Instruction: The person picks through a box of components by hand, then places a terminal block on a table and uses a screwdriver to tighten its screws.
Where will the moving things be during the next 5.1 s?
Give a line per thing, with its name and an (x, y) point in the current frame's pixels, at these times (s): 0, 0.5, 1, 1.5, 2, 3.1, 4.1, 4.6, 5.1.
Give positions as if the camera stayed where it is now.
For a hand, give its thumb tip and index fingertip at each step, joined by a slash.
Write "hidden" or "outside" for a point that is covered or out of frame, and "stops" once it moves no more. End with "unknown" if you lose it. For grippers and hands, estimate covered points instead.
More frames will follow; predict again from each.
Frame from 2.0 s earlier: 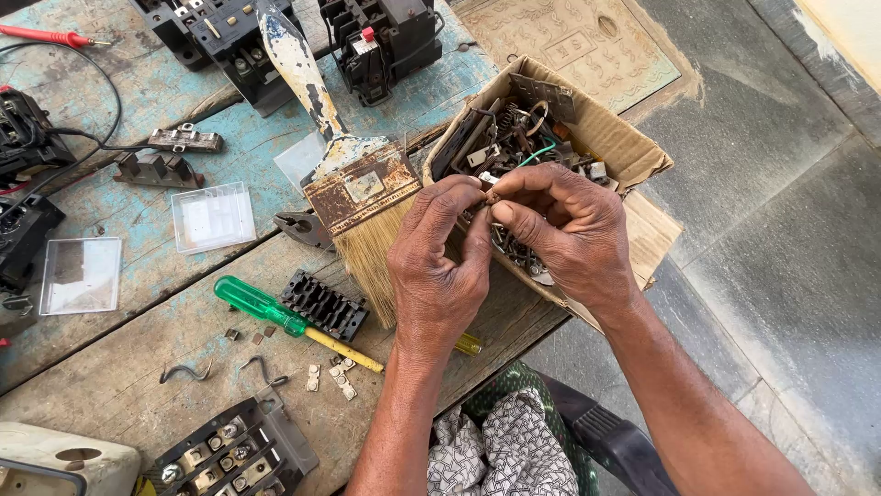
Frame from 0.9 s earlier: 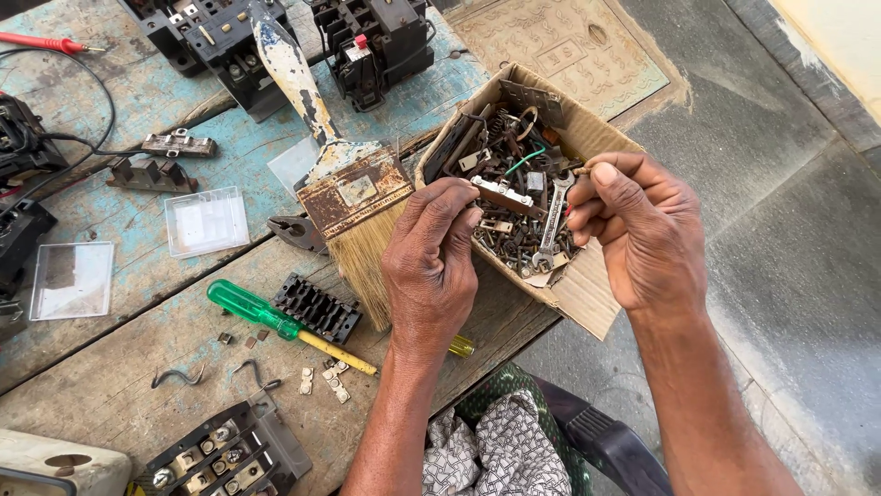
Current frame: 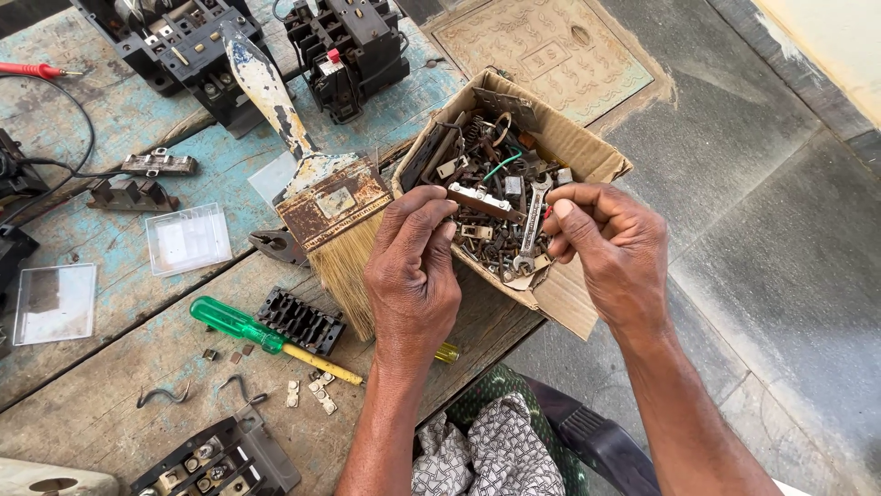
short bent black wire: hidden hidden hidden hidden (305, 374) outside hidden hidden hidden
left hand: (448, 222)/(455, 206) (468, 266)/(463, 251) (410, 362)/(407, 348) outside outside outside outside outside outside
right hand: (561, 210)/(552, 201) (521, 266)/(548, 296) (417, 375)/(414, 349) outside/(289, 474) outside outside outside outside outside

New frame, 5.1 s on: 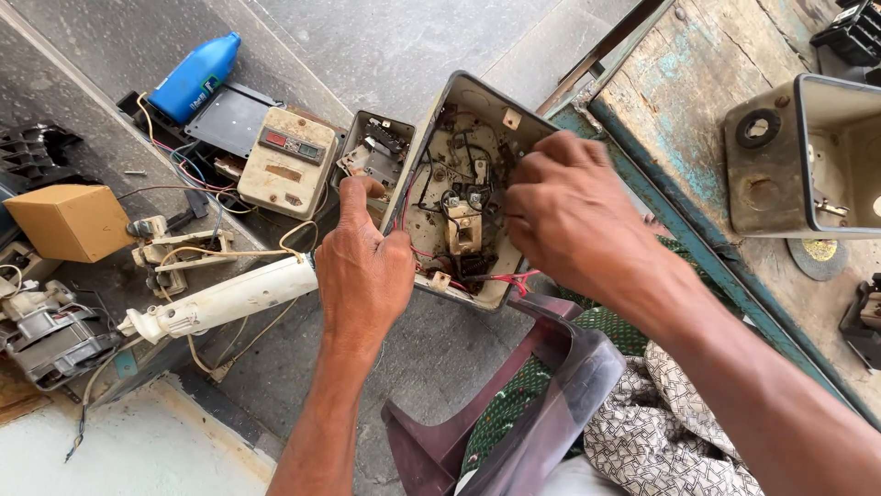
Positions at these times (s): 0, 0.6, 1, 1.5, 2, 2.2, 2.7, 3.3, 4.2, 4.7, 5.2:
black terminal block with metal screw terminals: (866, 320) (866, 320) (866, 320) (866, 320) outside outside outside (877, 315) outside outside outside
grey metal box with red wires and loose parts: (468, 193) (653, 102) (745, 65) (661, 60) stops
left hand: (391, 229)/(375, 187) (547, 127)/(535, 60) (677, 79)/(658, 47) outside outside outside outside outside outside outside outside
right hand: (512, 225)/(518, 219) outside outside outside outside outside outside outside outside outside outside

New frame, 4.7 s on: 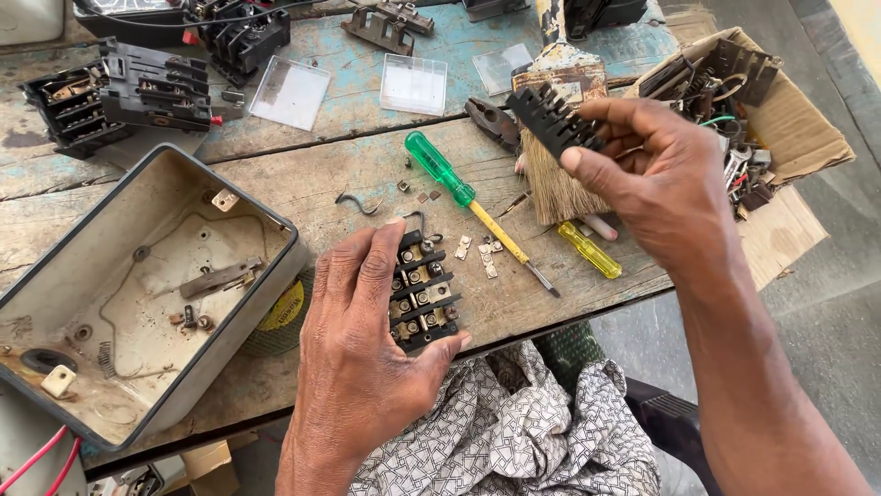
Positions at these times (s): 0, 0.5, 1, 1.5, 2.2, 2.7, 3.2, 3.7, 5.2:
black terminal block with metal screw terminals: (416, 292) (456, 275) (427, 268) stops
small black ribbed plastic block: (555, 121) (495, 180) (486, 185) stops
mostly empty grey metal box: (143, 296) (143, 296) (143, 296) (143, 296) (160, 293) (184, 296) (158, 296) (140, 319) (140, 319)
left hand: (457, 342)/(394, 223) (492, 316)/(438, 212) (548, 382)/(547, 337) (346, 353)/(331, 315) (272, 416)/(241, 387) (289, 419)/(258, 386) (245, 396)/(211, 375) outside (13, 411)/outside
right hand: (566, 163)/(582, 117) (499, 215)/(516, 168) (516, 200)/(508, 176) (461, 224)/(461, 198) (285, 346)/(275, 317) (300, 360)/(291, 327) (273, 350)/(268, 317) (221, 326)/(248, 288) (141, 406)/(164, 371)

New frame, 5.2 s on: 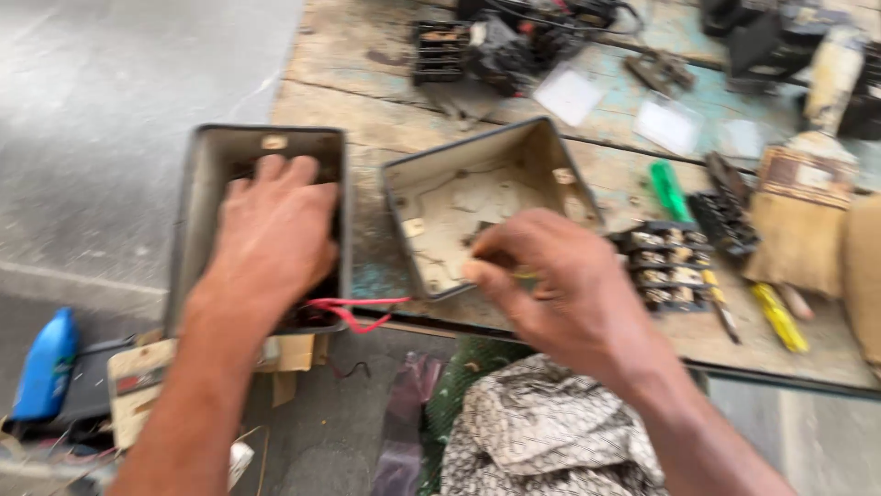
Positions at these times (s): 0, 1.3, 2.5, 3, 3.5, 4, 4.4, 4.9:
left hand: (319, 244)/(322, 205) (292, 233)/(312, 194) (309, 222)/(312, 198) (318, 222)/(340, 198) (331, 219)/(334, 204) (340, 202)/(345, 195) (338, 197)/(340, 197) (322, 194)/(323, 187)
right hand: (474, 274)/(485, 257) (466, 269)/(479, 256) (459, 268)/(469, 251) (434, 248)/(444, 228) (426, 253)/(434, 231) (431, 253)/(439, 233) (429, 250)/(439, 234) (435, 244)/(440, 226)

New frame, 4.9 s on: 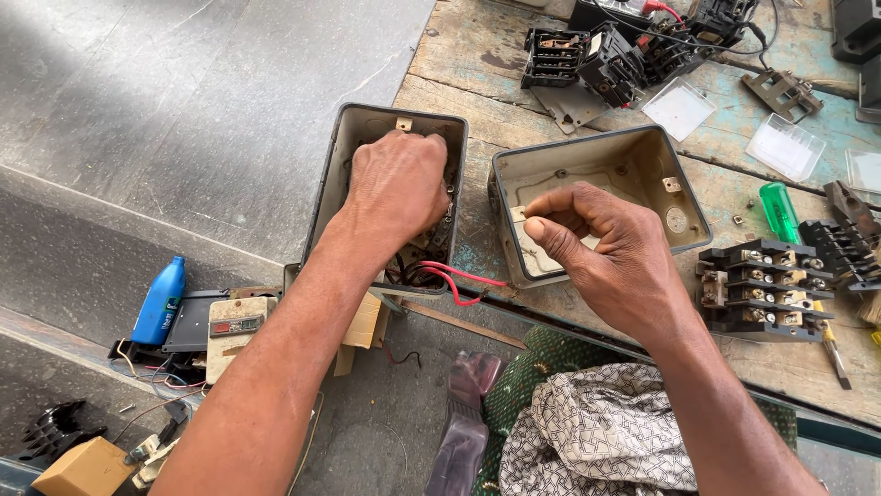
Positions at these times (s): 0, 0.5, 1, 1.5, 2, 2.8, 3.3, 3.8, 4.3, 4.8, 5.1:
black terminal block with metal screw terminals: (764, 289) (764, 289) (764, 289) (764, 289) (764, 289) (764, 289) (764, 289) (764, 289) (823, 293) (817, 288) (810, 285)
small metal screw: hidden (589, 195) (686, 189) (723, 209) (791, 230) outside outside (878, 281) (841, 297) (820, 304) (819, 304)
left hand: (420, 177)/(421, 172) (562, 216)/(566, 208) (662, 175)/(662, 158) (708, 195)/(719, 193) (789, 238)/(802, 221) outside outside (876, 278)/outside (805, 353)/(856, 250) (806, 354)/(878, 280) (801, 350)/(851, 299)
right hand: (529, 228)/(533, 214) (621, 201)/(598, 187) (720, 204)/(700, 182) (745, 222)/(728, 200) (804, 239)/(792, 218) outside outside outside (873, 302)/(852, 282) (848, 301)/(827, 289) (846, 301)/(828, 287)

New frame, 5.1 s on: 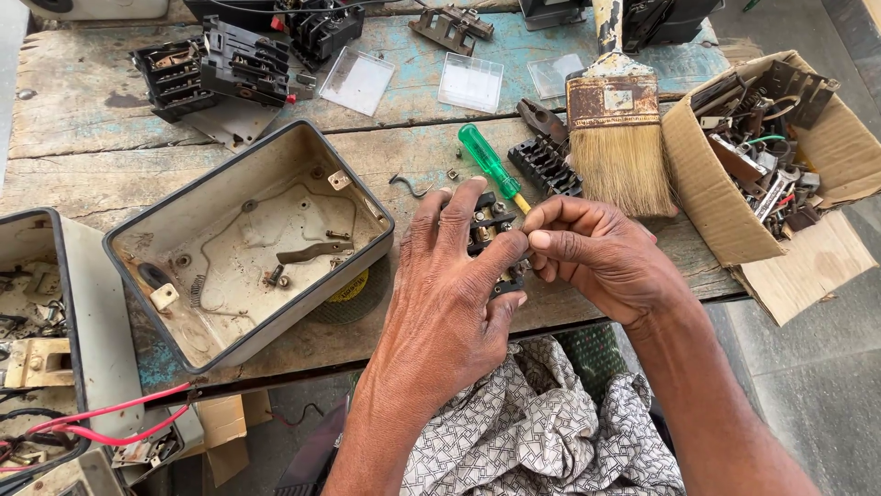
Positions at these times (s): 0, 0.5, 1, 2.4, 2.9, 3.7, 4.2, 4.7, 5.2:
green-handled screwdriver with yellow shaft: (518, 198) (518, 198) (518, 198) (552, 185) (622, 104) (601, 123) (618, 145) (600, 141) (596, 145)
black terminal block with metal screw terminals: (493, 245) (495, 247) (492, 248) (483, 250) (505, 251) (499, 254) (505, 247) (507, 254) (508, 258)
left hand: (515, 304)/(522, 246) (513, 305)/(512, 234) (513, 305)/(510, 238) (468, 243)/(474, 193) (552, 222)/(554, 198) (525, 224)/(529, 204) (544, 229)/(546, 206) (543, 230)/(544, 207) (535, 225)/(541, 210)
right hand: (541, 238)/(531, 228) (537, 239)/(532, 216) (521, 241)/(530, 205) (581, 209)/(573, 226) (575, 179)/(569, 158) (544, 195)/(543, 171) (536, 211)/(543, 162) (526, 199)/(529, 170) (537, 204)/(550, 171)

